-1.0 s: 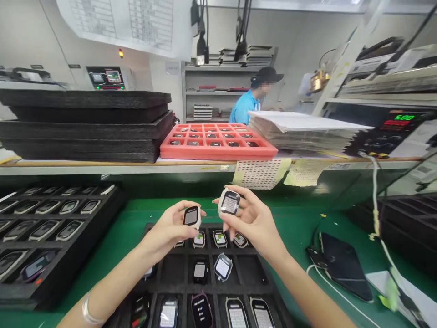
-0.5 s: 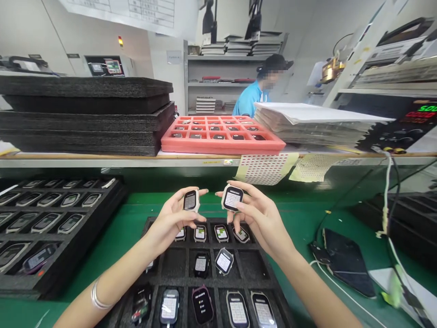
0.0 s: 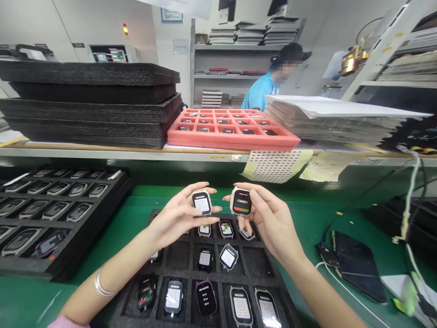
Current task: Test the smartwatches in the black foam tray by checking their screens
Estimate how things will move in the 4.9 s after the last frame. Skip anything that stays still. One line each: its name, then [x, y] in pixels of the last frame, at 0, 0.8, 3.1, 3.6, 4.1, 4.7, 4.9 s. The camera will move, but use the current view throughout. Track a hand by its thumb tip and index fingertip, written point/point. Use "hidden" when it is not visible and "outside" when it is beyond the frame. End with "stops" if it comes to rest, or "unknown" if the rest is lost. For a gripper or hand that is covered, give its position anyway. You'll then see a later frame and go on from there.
white smartwatch: [201, 203] [199, 204] hidden hidden [178, 202] [204, 205] [202, 203]
white smartwatch: [241, 201] [236, 203] hidden hidden [232, 205] [240, 206] [237, 206]
left hand: [202, 211]/[209, 185] [198, 196]/[210, 184] unknown
right hand: [249, 190]/[235, 185] [241, 196]/[230, 184] unknown

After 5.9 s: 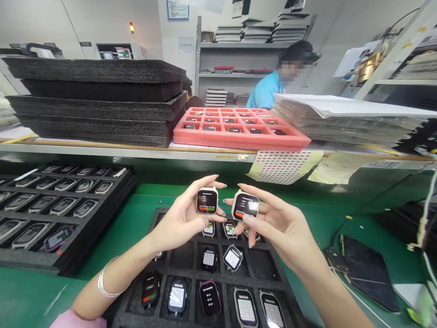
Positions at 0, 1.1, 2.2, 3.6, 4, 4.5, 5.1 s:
white smartwatch: [207, 200] [205, 199] [184, 252] hidden hidden [186, 256] [186, 256]
white smartwatch: [246, 207] [239, 211] [258, 259] hidden hidden [260, 265] [260, 265]
black smartwatch: [209, 259] [209, 259] [209, 259] [209, 259] [214, 264] [217, 218] [201, 198]
silver smartwatch: [233, 257] [233, 257] [233, 257] [242, 257] [245, 266] [270, 205] [240, 210]
left hand: [219, 215]/[221, 176] [218, 217]/[220, 176] [191, 261]/[194, 246] [193, 265]/[201, 251] [211, 276]/[214, 257] [217, 230]/[220, 210] [207, 213]/[210, 189]
right hand: [244, 215]/[240, 183] [239, 221]/[232, 189] [258, 265]/[248, 245] [241, 260]/[235, 240] [249, 286]/[237, 247] [254, 223]/[261, 183] [230, 223]/[233, 193]

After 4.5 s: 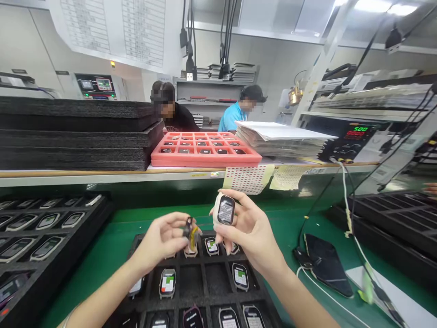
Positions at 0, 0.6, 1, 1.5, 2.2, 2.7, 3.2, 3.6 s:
black smartwatch: [189, 230] [175, 214] [183, 218] [178, 216] [184, 225] [181, 225] stops
silver smartwatch: [225, 210] [207, 218] [205, 217] [207, 218] [209, 219] [204, 223] stops
left hand: [189, 241]/[193, 222] [180, 227]/[183, 204] [185, 226]/[190, 208] [184, 226]/[186, 204] [184, 229]/[193, 211] [184, 216]/[189, 209] [185, 219]/[190, 209] [180, 218]/[189, 209]
right hand: [214, 227]/[218, 193] [200, 232]/[202, 205] [200, 230]/[201, 205] [201, 231]/[203, 206] [209, 212]/[206, 207] [209, 215]/[202, 211] [209, 219]/[201, 210] [210, 220]/[202, 209]

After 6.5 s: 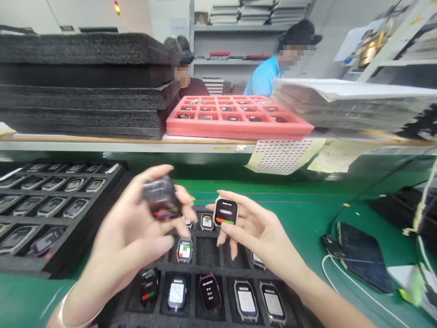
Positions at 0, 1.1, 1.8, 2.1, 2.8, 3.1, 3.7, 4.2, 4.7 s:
black smartwatch: [162, 199] [203, 204] [199, 199] [197, 199] [198, 197] [200, 198] [207, 240] [210, 251] [205, 231]
silver smartwatch: [225, 212] [240, 209] [235, 208] [239, 210] [233, 209] [232, 208] [227, 243] [230, 252] [228, 230]
left hand: [187, 224]/[180, 172] [210, 211]/[213, 185] [213, 210]/[209, 179] [212, 210]/[209, 179] [213, 212]/[206, 175] [216, 217]/[202, 173] [212, 255]/[216, 233] [214, 266]/[218, 242] [211, 271]/[212, 239]
right hand: [223, 225]/[218, 191] [237, 206]/[231, 192] [237, 216]/[229, 187] [238, 204]/[229, 191] [231, 224]/[223, 189] [228, 229]/[223, 189] [230, 254]/[222, 235] [244, 262]/[233, 237] [268, 264]/[258, 245]

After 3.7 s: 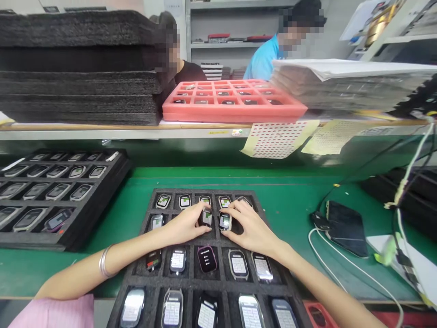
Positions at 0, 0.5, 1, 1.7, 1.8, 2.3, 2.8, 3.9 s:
black smartwatch: [206, 217] [209, 225] [204, 209] stops
silver smartwatch: [225, 220] [227, 227] [225, 209] stops
black smartwatch: [153, 261] [153, 261] [153, 261] [153, 261] [153, 261] [155, 222] [177, 177] [193, 168]
white smartwatch: [262, 268] [262, 268] [262, 268] [262, 268] [262, 268] [248, 233] [241, 177] [232, 170]
left hand: [210, 228]/[214, 211] [213, 238]/[216, 218] [209, 242]/[211, 215] [155, 235]/[155, 216] [156, 236]/[158, 219] [160, 234]/[159, 218] [200, 200]/[195, 168] [199, 186]/[203, 162]
right hand: [227, 228]/[220, 212] [239, 233]/[230, 213] [261, 234]/[252, 219] [262, 245]/[257, 227] [260, 243]/[256, 227] [251, 239]/[251, 228] [255, 183]/[242, 164] [235, 175]/[230, 163]

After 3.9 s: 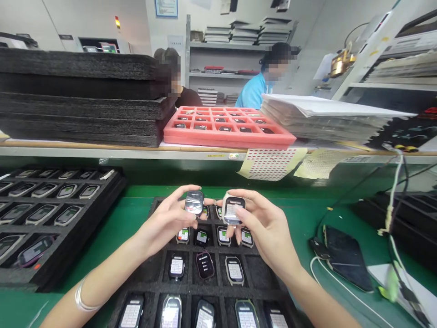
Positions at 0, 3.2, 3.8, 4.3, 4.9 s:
black smartwatch: [194, 203] hidden [190, 203] [185, 199] [186, 198]
white smartwatch: [234, 210] [219, 207] [230, 212] [226, 213] [226, 215]
right hand: [232, 205]/[228, 191] [220, 217]/[214, 186] [228, 209]/[221, 196] [228, 222]/[222, 192] [229, 211]/[220, 196]

